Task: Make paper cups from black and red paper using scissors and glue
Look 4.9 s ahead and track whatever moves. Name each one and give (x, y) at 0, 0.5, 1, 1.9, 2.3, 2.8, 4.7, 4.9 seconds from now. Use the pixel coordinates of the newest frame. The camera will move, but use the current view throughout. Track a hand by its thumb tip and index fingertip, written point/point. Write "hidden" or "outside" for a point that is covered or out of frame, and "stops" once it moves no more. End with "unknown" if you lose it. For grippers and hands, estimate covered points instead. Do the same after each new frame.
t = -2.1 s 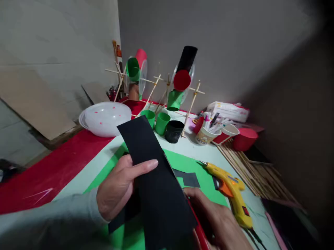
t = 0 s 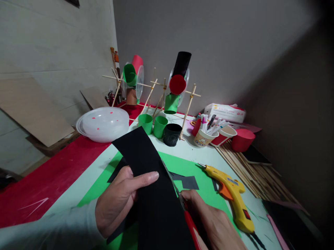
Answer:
black patterned paper strip: (156, 193) hidden hidden (154, 197) (149, 182) (148, 178) (152, 186) (150, 185)
red-handled scissors: hidden hidden hidden (202, 203) (218, 204) hidden (202, 186) (202, 186)

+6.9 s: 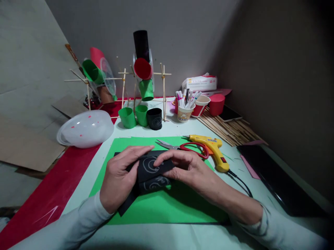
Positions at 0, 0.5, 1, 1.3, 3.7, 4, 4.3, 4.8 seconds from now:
black patterned paper strip: (153, 172) (158, 159) (155, 155) (155, 154) (178, 128) (176, 133) (175, 134) (174, 135)
left hand: (145, 158)/(155, 148) (149, 156)/(142, 155) (142, 155)/(136, 152) (138, 158)/(135, 155) unknown
right hand: (159, 172)/(157, 168) (168, 166)/(155, 163) (169, 159)/(172, 141) (164, 158)/(165, 159) (192, 128)/(190, 141) (187, 129)/(187, 143) (189, 128)/(188, 141) (186, 130)/(186, 141)

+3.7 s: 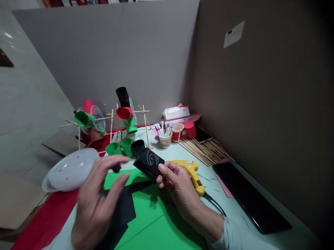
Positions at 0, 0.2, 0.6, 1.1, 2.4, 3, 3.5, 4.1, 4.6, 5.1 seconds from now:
black patterned paper strip: (149, 163) (149, 167) (149, 168) (147, 170) (140, 172) (142, 172) (143, 173) (144, 165) (145, 167) (145, 172)
right hand: (158, 163)/(162, 172) (155, 164)/(160, 175) (158, 162)/(161, 172) (155, 165)/(159, 172) (150, 175)/(152, 179) (150, 176)/(154, 183) (149, 173)/(152, 179) (152, 171)/(157, 172) (150, 173)/(152, 180) (150, 177)/(150, 182)

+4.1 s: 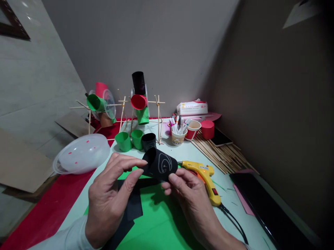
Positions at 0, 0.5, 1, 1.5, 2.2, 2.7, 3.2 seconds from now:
black patterned paper strip: (160, 165) (160, 167) (160, 172) (154, 170) (152, 170) (133, 152) (127, 145)
yellow glue gun: (204, 174) (204, 174) (204, 174) (204, 174) (204, 174) (195, 168) (202, 172)
left hand: (138, 169)/(148, 167) (150, 173)/(151, 178) (158, 176)/(156, 172) (158, 176)/(156, 177) (157, 173)/(147, 176) (136, 150)/(131, 164) (135, 156)/(119, 164)
right hand: (168, 172)/(171, 173) (167, 175)/(167, 183) (165, 179)/(164, 185) (161, 183)/(160, 182) (167, 174)/(168, 180) (200, 173)/(205, 179) (207, 184)/(213, 185)

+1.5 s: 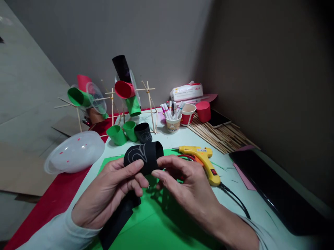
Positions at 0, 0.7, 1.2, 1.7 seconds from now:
black patterned paper strip: (144, 157) (140, 157) (119, 141) (105, 133)
yellow glue gun: (202, 157) (202, 157) (192, 151) (200, 154)
left hand: (149, 163)/(148, 165) (145, 158)/(136, 164) (121, 138)/(118, 154) (113, 142)/(102, 155)
right hand: (152, 169)/(152, 169) (155, 159)/(158, 165) (196, 155)/(201, 161) (204, 165)/(211, 166)

